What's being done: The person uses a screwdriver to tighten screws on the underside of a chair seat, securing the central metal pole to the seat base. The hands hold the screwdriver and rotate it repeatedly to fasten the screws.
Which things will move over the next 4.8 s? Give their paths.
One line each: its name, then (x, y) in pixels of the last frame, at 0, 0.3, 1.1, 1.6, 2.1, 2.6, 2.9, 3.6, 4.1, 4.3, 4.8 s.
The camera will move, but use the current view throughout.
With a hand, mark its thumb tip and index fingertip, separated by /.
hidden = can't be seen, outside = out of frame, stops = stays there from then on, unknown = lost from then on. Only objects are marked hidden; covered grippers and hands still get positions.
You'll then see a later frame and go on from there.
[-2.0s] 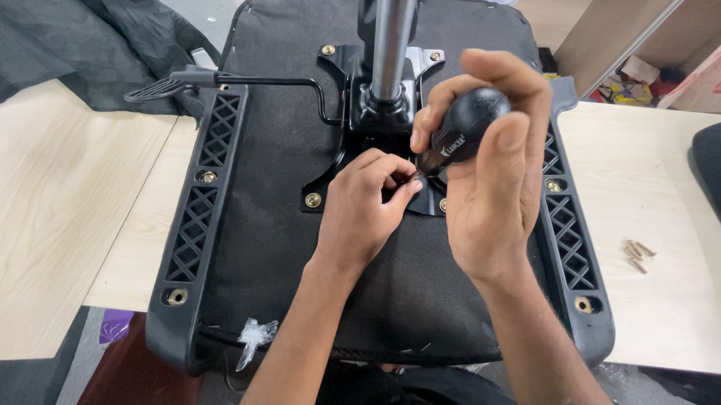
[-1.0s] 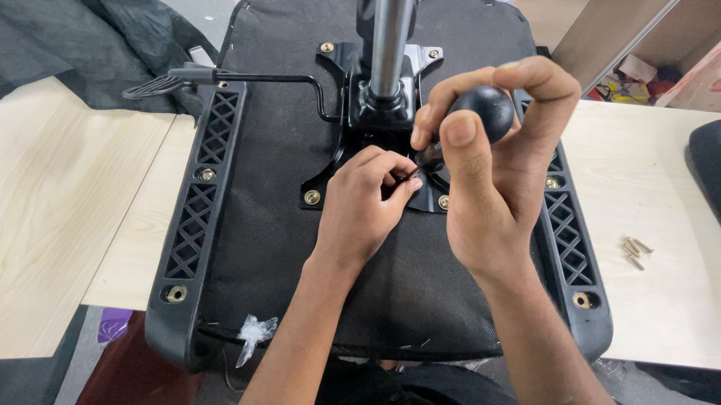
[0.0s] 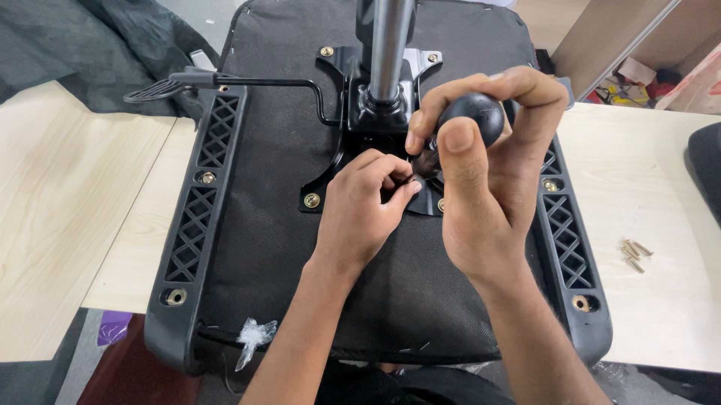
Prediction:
black-handled screwdriver: (453, 135) (450, 134) (442, 135) (447, 133) (446, 137) (445, 134) (454, 137) (448, 140) (432, 142) (420, 139) (358, 119)
left hand: (417, 184)/(409, 174) (415, 184)/(407, 172) (417, 185)/(408, 174) (417, 183)/(409, 173) (416, 183)/(408, 174) (417, 186)/(409, 174) (417, 184)/(411, 174) (417, 186)/(407, 176) (407, 183)/(399, 172) (375, 178)/(369, 166) (327, 178)/(324, 170)
right hand: (471, 132)/(469, 99) (502, 126)/(455, 96) (477, 129)/(460, 102) (487, 129)/(459, 101) (500, 129)/(457, 102) (489, 131)/(465, 100) (465, 140)/(470, 105) (502, 129)/(454, 101) (483, 130)/(420, 114) (405, 132)/(403, 108) (345, 82)/(346, 72)

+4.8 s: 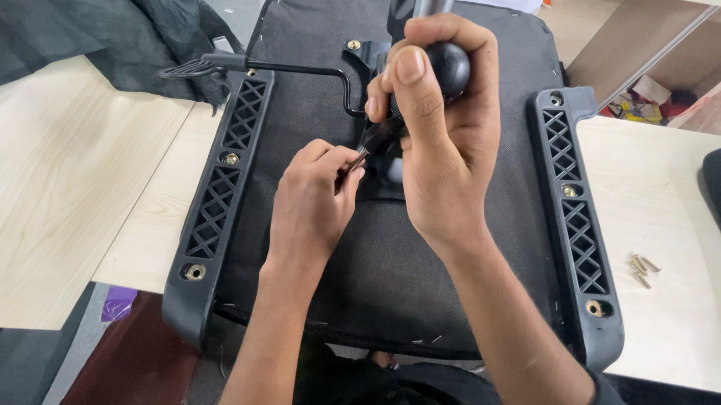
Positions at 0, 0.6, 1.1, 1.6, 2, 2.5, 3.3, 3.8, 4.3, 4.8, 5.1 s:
black-handled screwdriver: (403, 108) (384, 125) (431, 121) (464, 129) (418, 123) (428, 142) (419, 132) (418, 137) (412, 138) (406, 138) (408, 132)
left hand: (359, 167)/(357, 159) (346, 184)/(345, 168) (369, 191)/(358, 163) (384, 189)/(372, 162) (387, 179)/(380, 167) stops
right hand: (411, 66)/(409, 57) (372, 88)/(371, 83) (459, 76)/(442, 84) (523, 79)/(493, 86) (430, 119)/(445, 98) (418, 142)/(444, 114) (455, 126)/(420, 92) (445, 134)/(424, 92) (466, 123)/(420, 104) (453, 126)/(405, 106) (435, 122)/(424, 95)

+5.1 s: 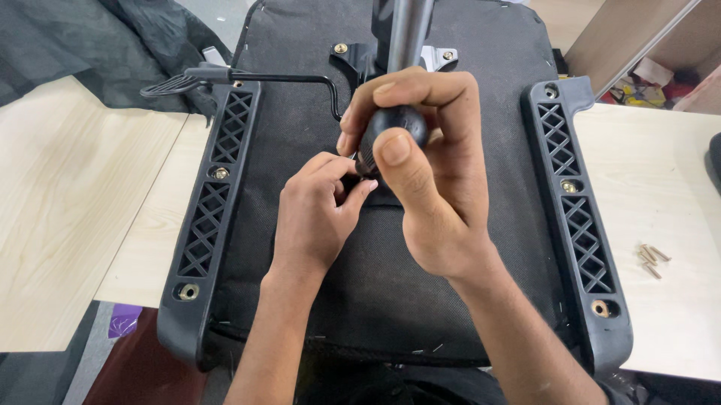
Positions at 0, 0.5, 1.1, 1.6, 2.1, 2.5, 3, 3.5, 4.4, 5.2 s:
right hand: (392, 142)/(385, 111) (388, 142)/(381, 106) (417, 125)/(383, 100) (402, 141)/(363, 118) (399, 140)/(370, 116) (390, 143)/(367, 115) (399, 140)/(352, 116) (364, 152)/(373, 106) (401, 146)/(376, 119) (387, 145)/(372, 118)

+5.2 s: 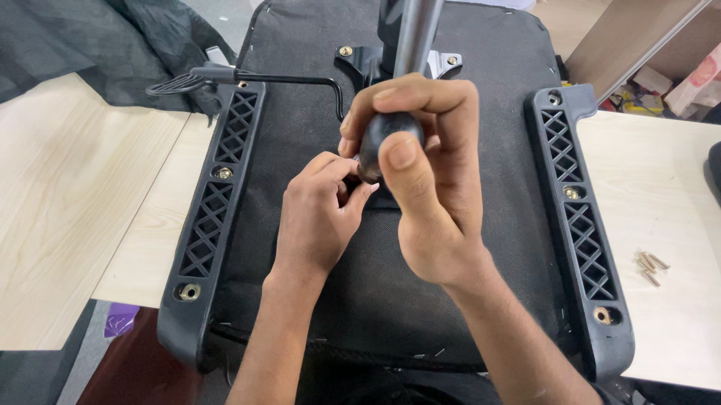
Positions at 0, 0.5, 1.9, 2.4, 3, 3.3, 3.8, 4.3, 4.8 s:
right hand: (402, 147)/(385, 119) (410, 142)/(375, 118) (409, 145)/(371, 124) (424, 143)/(383, 119) (401, 148)/(378, 118) (409, 145)/(386, 127) (404, 146)/(378, 124) (413, 145)/(382, 126) (405, 154)/(376, 125)

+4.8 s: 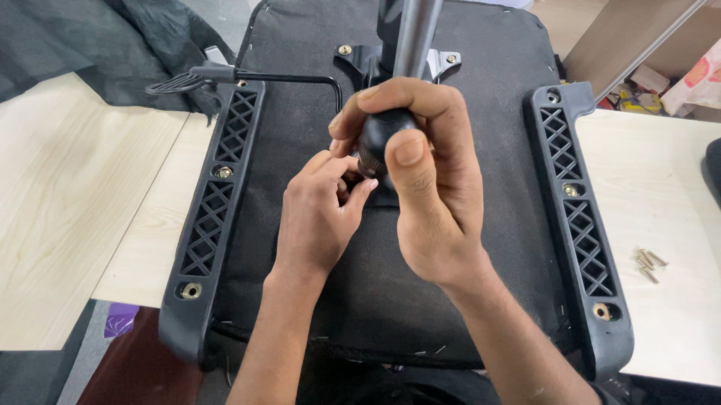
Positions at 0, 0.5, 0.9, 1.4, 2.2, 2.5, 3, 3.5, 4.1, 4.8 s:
black-handled screwdriver: (380, 144) (375, 143) (383, 142) (397, 140) (396, 139) (383, 143) (383, 143) (390, 145) (384, 146) (393, 148)
right hand: (406, 153)/(377, 123) (388, 149)/(378, 120) (380, 145)/(387, 113) (380, 146)/(403, 112) (412, 138)/(391, 111) (407, 142)/(380, 128) (415, 142)/(382, 129) (409, 144)/(400, 121) (410, 149)/(375, 115) (420, 143)/(388, 133)

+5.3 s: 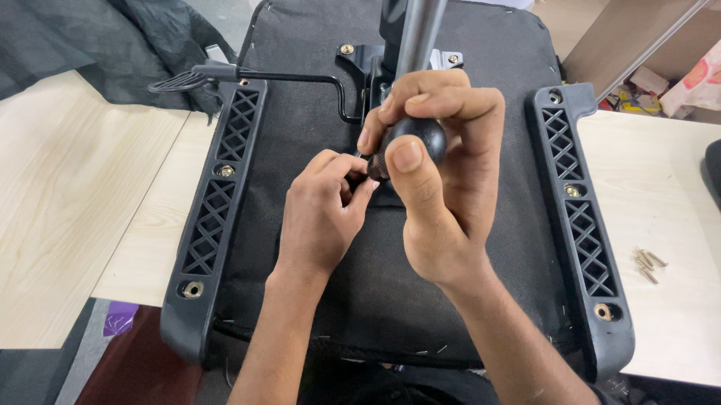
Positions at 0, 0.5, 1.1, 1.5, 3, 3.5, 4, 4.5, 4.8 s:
black-handled screwdriver: (401, 146) (404, 141) (408, 143) (403, 145) (386, 145) (386, 146) (390, 147) (380, 152) (384, 153)
left hand: (373, 181)/(367, 173) (374, 181)/(366, 174) (373, 183)/(365, 173) (374, 181)/(366, 171) (370, 182)/(364, 172) (371, 180)/(361, 170) (370, 183)/(360, 174) (370, 184)/(358, 186) (368, 184)/(353, 188)
right hand: (400, 146)/(415, 124) (409, 147)/(413, 101) (410, 148)/(401, 107) (452, 141)/(395, 121) (403, 149)/(383, 121) (409, 149)/(388, 125) (401, 156)/(390, 127) (408, 162)/(359, 124) (366, 170)/(380, 126)

